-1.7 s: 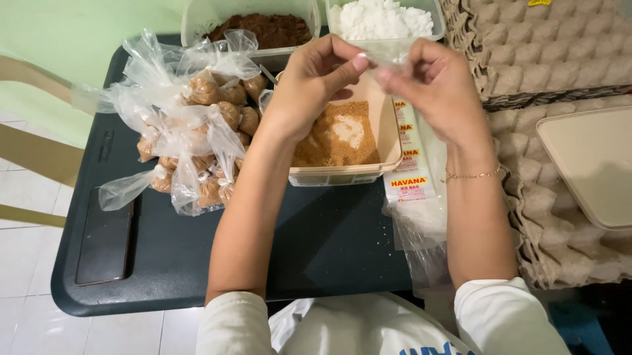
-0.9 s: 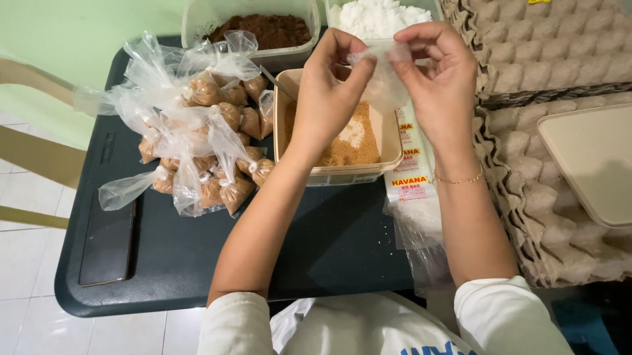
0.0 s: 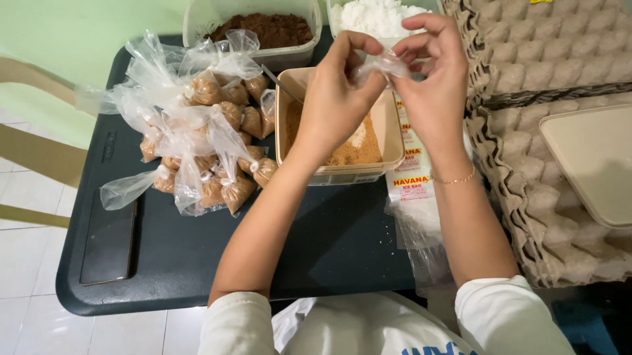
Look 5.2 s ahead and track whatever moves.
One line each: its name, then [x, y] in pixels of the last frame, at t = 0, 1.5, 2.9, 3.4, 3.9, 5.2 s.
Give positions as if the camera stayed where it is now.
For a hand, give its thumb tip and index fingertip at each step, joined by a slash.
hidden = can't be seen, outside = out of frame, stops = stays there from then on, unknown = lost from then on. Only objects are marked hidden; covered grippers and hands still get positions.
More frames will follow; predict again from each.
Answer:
small clear plastic bag: [383, 69] [379, 73] [376, 79] [376, 78] [378, 77] [371, 96]
metal spoon: [280, 85] [280, 85] [274, 77] hidden hidden [334, 99]
left hand: [381, 74]/[375, 58] [356, 82]/[354, 74] [308, 100]/[310, 104] [296, 98]/[297, 117] [301, 112]/[304, 118] [320, 103]/[307, 96]
right hand: [379, 60]/[405, 28] [380, 74]/[394, 43] [395, 79]/[385, 76] [391, 77]/[386, 73] [395, 75]/[388, 71] [376, 102]/[365, 89]

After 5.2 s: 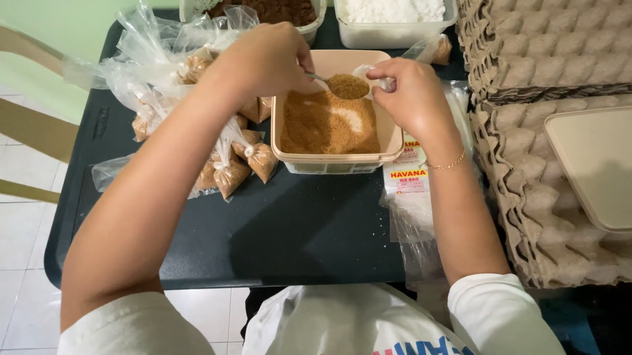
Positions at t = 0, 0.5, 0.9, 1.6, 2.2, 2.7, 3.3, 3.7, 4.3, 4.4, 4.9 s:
small clear plastic bag: [373, 83] [371, 92] [369, 100] [372, 91] [372, 94] [368, 119] [368, 105] [374, 102] [376, 101] [375, 101] [371, 113]
metal spoon: [334, 83] [347, 80] [343, 111] [338, 147] [337, 98] hidden hidden hidden [335, 138] [333, 132] [348, 85]
left hand: [320, 87]/[306, 79] [373, 79]/[360, 89] [351, 109]/[322, 99] [322, 137]/[336, 152] [304, 92]/[320, 101] [379, 109]/[358, 59] [318, 88]/[314, 102] [323, 113]/[314, 111] [317, 121]/[339, 140] [326, 121]/[334, 128] [312, 62]/[317, 50]
right hand: [378, 89]/[368, 75] [373, 94]/[356, 81] [386, 99]/[367, 82] [391, 88]/[373, 75] [386, 93]/[371, 80] [384, 89]/[399, 100] [382, 95]/[367, 77] [389, 93]/[371, 78] [393, 92]/[374, 74] [394, 92]/[373, 75] [377, 97]/[364, 78]

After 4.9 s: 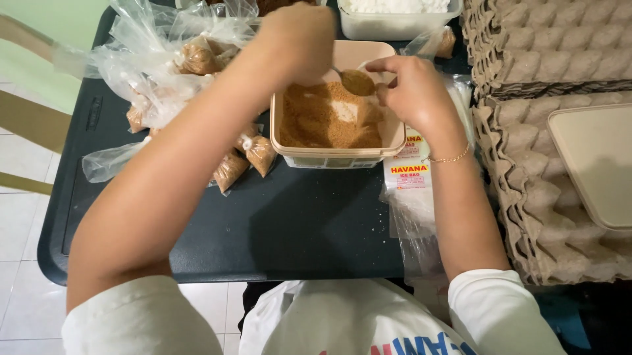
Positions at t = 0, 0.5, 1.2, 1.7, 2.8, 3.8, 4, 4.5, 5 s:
small clear plastic bag: [371, 106] [372, 97] [374, 85] [373, 86] hidden [367, 86] [367, 86] [365, 94] [360, 95]
metal spoon: [348, 78] [352, 68] [331, 135] [337, 129] [351, 58] [331, 136] [321, 133] [309, 135] [288, 139]
left hand: [311, 53]/[317, 41] [357, 27]/[362, 55] [315, 120]/[318, 124] [323, 119]/[332, 126] [370, 61]/[373, 60] [316, 126]/[328, 133] [298, 112]/[301, 119] [357, 84]/[376, 65] [357, 57]/[353, 54]
right hand: [377, 91]/[364, 70] [370, 90]/[371, 78] [398, 79]/[380, 57] [401, 79]/[381, 59] [389, 45]/[380, 50] [388, 75]/[381, 50] [388, 75]/[379, 50] [389, 72]/[377, 52] [394, 59]/[398, 58]

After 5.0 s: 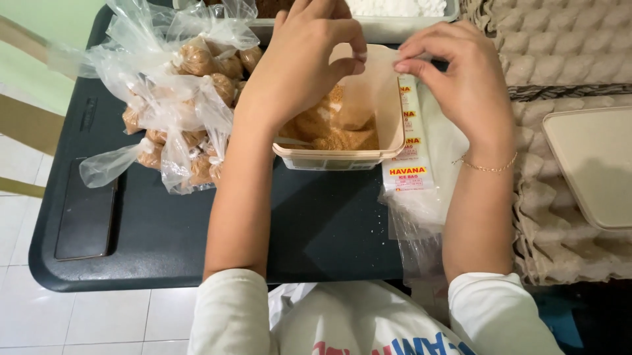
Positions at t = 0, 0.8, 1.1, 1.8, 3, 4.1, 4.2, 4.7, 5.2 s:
small clear plastic bag: [361, 99] [366, 83] [374, 109] [389, 91] [393, 45] [386, 55] [387, 60] [386, 57] [385, 65]
right hand: [395, 63]/[399, 62] [348, 121]/[337, 124] [352, 79]/[372, 110] [387, 67]/[391, 63] [407, 27]/[406, 8] [391, 32]/[397, 25] [388, 32]/[392, 27] [396, 27]/[401, 22] [389, 35]/[402, 25]

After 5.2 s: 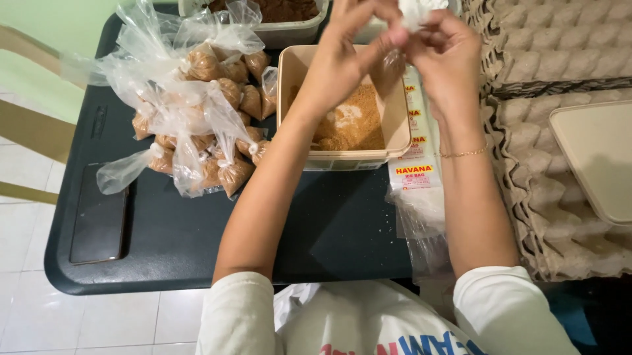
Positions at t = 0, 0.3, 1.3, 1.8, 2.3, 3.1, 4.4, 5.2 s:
small clear plastic bag: [389, 61] [363, 83] [216, 132] [220, 142] stops
small clear plastic bag: hidden hidden [449, 136] [449, 136] [460, 136] [440, 42] [424, 40] [412, 44]
left hand: [405, 35]/[399, 34] [385, 11]/[376, 14] [199, 118]/[206, 120] [445, 186]/[447, 183] [470, 129]/[477, 118] [423, 40]/[411, 22] [403, 41]/[394, 48] [393, 48]/[383, 52]
right hand: [392, 32]/[404, 22] [366, 65]/[362, 61] [467, 1]/outside unknown

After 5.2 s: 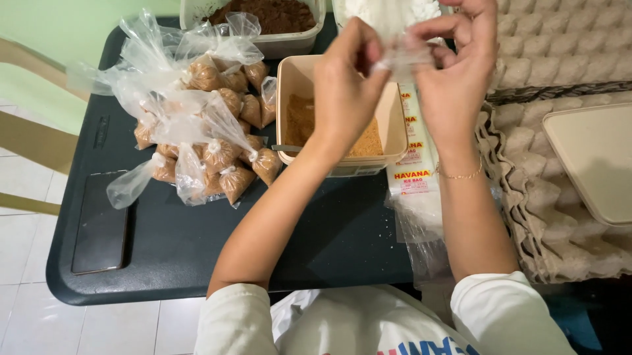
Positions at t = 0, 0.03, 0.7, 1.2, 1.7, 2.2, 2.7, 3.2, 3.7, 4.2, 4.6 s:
metal spoon: [288, 148] [288, 148] [288, 148] hidden hidden hidden [334, 118] [341, 150] [343, 97] hidden hidden
small clear plastic bag: [401, 55] [397, 57] [373, 69] [386, 45] [379, 53] [394, 52] [410, 46] [379, 75] [374, 85] [376, 99] [377, 111]
left hand: [383, 60]/[374, 64] [382, 49]/[368, 61] [337, 62]/[352, 37] [389, 56]/[375, 32] [358, 62]/[367, 37] [343, 85]/[337, 79] [308, 110]/[313, 121] [336, 147]/[337, 149] [302, 84]/[320, 96] [382, 116]/[367, 77] [341, 93]/[352, 87]
right hand: [405, 41]/[443, 6] [401, 49]/[435, 8] [384, 80]/[383, 58] [404, 50]/[393, 51] [396, 59]/[381, 57] [418, 52]/[403, 36] [435, 51]/[418, 32] [392, 78]/[380, 71] [387, 86]/[375, 79] [374, 105]/[380, 113] [384, 98]/[369, 87]

